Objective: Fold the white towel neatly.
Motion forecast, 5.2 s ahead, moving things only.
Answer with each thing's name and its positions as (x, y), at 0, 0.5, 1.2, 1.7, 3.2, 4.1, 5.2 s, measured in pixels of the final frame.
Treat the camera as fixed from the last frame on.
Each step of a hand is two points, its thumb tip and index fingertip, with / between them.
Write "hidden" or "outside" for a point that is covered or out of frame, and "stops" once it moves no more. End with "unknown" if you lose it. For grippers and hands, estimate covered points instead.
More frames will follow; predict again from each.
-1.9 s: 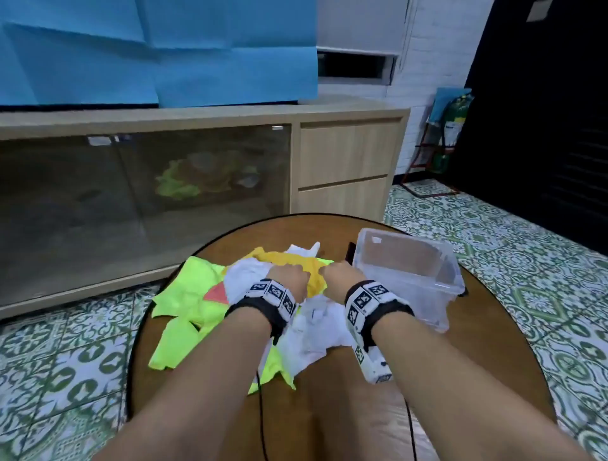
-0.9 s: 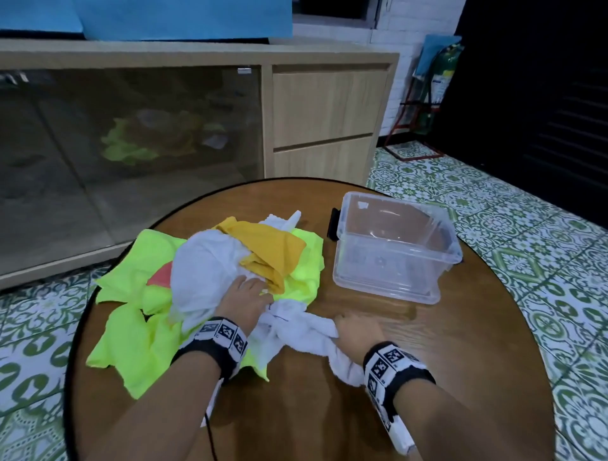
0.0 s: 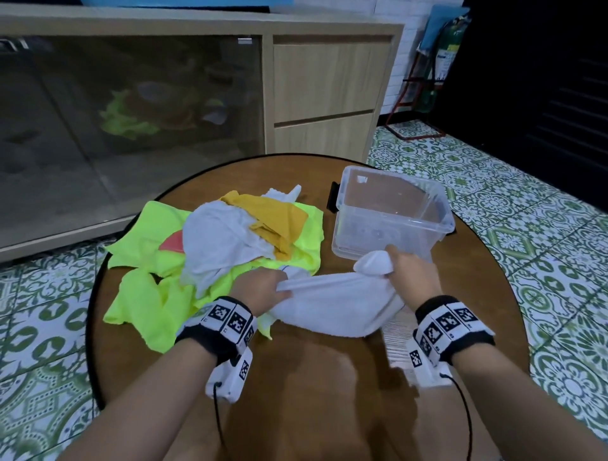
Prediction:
white towel with red lettering: (334, 302) (348, 282) (364, 304) (324, 335) (339, 309) (351, 318) (342, 314)
left hand: (290, 286)/(275, 294) (258, 249)/(275, 238) (260, 220)/(275, 207) (265, 291)/(272, 277) (306, 304)/(291, 288) (311, 316)/(313, 303) (290, 289)/(283, 292)
right hand: (391, 266)/(388, 256) (433, 263)/(427, 252) (447, 237)/(466, 234) (328, 324)/(333, 296) (411, 332)/(412, 324) (426, 290)/(418, 290) (395, 274)/(393, 281)

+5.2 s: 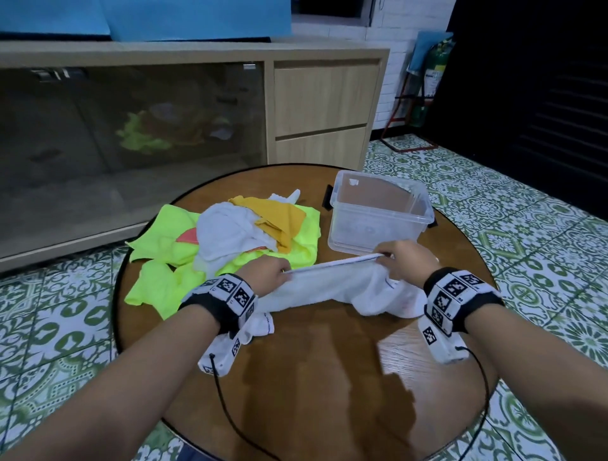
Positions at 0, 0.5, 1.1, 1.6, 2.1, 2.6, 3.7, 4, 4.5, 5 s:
white towel with red lettering: (333, 285) (322, 279) (328, 298) (335, 274) (324, 328) (332, 334) (338, 323) (340, 324) (337, 322) (304, 292)
left hand: (289, 271)/(284, 275) (261, 258)/(255, 259) (239, 239)/(229, 253) (171, 202)/(167, 209) (221, 228)/(222, 216) (301, 293)/(308, 283) (319, 258)/(329, 258) (348, 269)/(348, 278) (336, 272)/(340, 269) (274, 200)/(296, 202)
right hand: (379, 256)/(378, 263) (407, 245)/(407, 251) (402, 264)/(424, 269) (495, 250)/(509, 263) (415, 253)/(409, 257) (356, 299)/(357, 283) (356, 262)/(351, 261) (342, 268)/(350, 280) (335, 263)/(349, 276) (353, 327)/(368, 331)

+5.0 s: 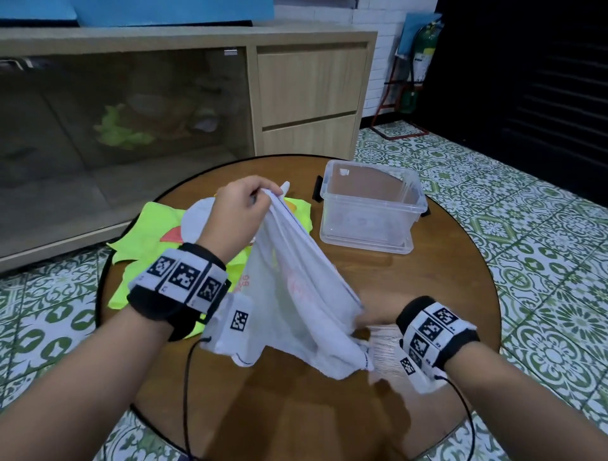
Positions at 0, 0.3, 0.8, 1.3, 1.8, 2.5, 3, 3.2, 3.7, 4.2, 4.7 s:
white towel with red lettering: (296, 290) (317, 252) (338, 207) (342, 212) (326, 328) (320, 339) (315, 286) (314, 282) (318, 273) (342, 215) (352, 204)
left hand: (260, 194)/(283, 196) (240, 188)/(256, 188) (232, 156)/(246, 152) (205, 117)/(227, 113) (248, 249)/(256, 248) (340, 229)/(337, 228) (255, 197)/(250, 198) (240, 206)/(236, 206) (243, 195)/(239, 187) (248, 137)/(253, 131) (235, 102)/(244, 91)
right hand: (348, 323)/(364, 325) (421, 210)/(426, 214) (461, 153)/(456, 150) (497, 130)/(479, 132) (390, 245)/(383, 243) (345, 261)/(348, 264) (376, 239)/(379, 246) (391, 227)/(381, 228) (408, 220)/(405, 220) (475, 150)/(470, 149) (523, 108)/(501, 105)

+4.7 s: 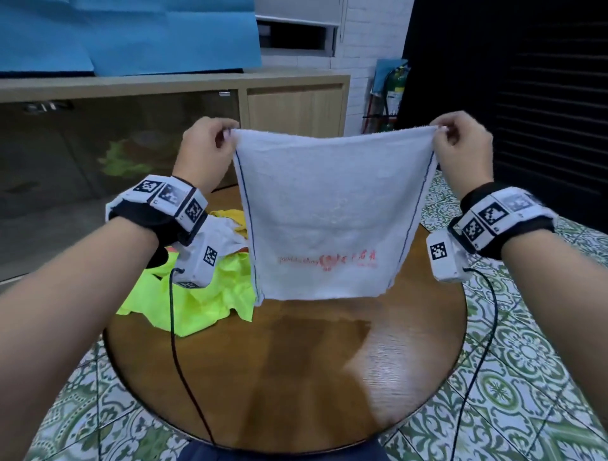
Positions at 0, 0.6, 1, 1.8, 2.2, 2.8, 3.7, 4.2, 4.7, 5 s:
white towel with red lettering: (330, 214) (322, 208) (319, 308) (322, 328) stops
left hand: (229, 130)/(236, 122) (232, 149)/(234, 150) (246, 260)/(244, 252) (251, 310)/(262, 298) (259, 322)/(258, 292) (313, 309)/(292, 302) (313, 306)/(301, 285) (295, 301)/(273, 284) (293, 319)/(278, 315) unknown
right hand: (442, 129)/(428, 128) (424, 157)/(416, 158) (387, 261)/(385, 260) (388, 310)/(373, 302) (369, 319)/(368, 295) (333, 310)/(338, 295) (319, 290)/(329, 284) (349, 300)/(362, 282) (333, 317)/(343, 303) (357, 309)/(380, 296)

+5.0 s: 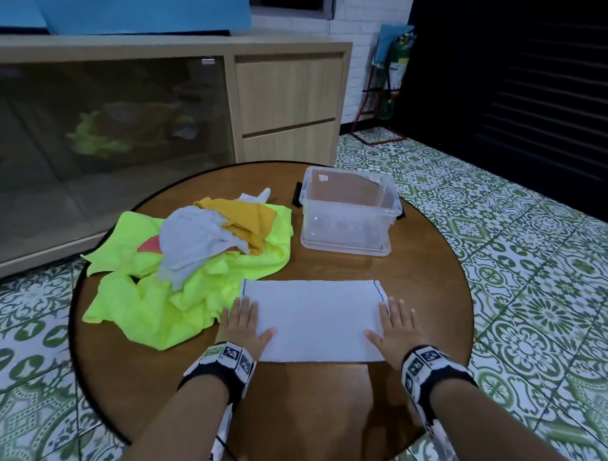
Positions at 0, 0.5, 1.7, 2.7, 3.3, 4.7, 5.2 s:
white towel with red lettering: (315, 320) (315, 320) (321, 314) (317, 231) (323, 245) (322, 309) (322, 308)
right hand: (357, 319)/(382, 300) (315, 298)/(320, 285) (345, 268)/(337, 256) (373, 178)/(371, 182) (374, 173)/(373, 180) (355, 325)/(359, 310) (358, 318)/(352, 314)

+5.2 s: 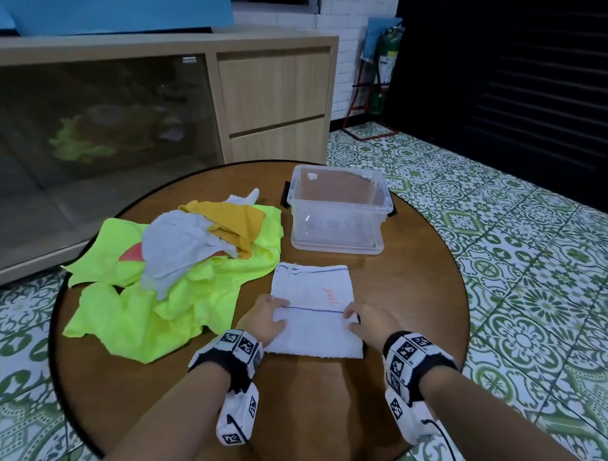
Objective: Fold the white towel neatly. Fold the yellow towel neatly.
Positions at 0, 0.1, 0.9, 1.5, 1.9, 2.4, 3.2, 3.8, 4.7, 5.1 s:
white towel with red lettering: (314, 311) (314, 311) (314, 311) (309, 298) (306, 300) (309, 308) (308, 307) (275, 296) stops
yellow towel: (231, 222) (231, 222) (231, 222) (231, 222) (231, 222) (231, 222) (231, 222) (231, 222) (231, 222) (221, 209)
left hand: (284, 317)/(287, 301) (291, 312)/(289, 285) (283, 355)/(291, 315) (274, 284)/(271, 287) (272, 290)/(265, 277) (272, 292)/(275, 287) (285, 293)/(282, 285) (284, 307)/(278, 278) (215, 235)/(223, 232) (216, 212)/(227, 205)
right hand: (352, 319)/(345, 315) (343, 311)/(341, 290) (339, 365)/(344, 347) (353, 294)/(357, 300) (339, 267)/(338, 274) (341, 285)/(341, 280) (332, 284)/(330, 287) (332, 299)/(339, 275) (243, 247)/(241, 243) (247, 209)/(246, 216)

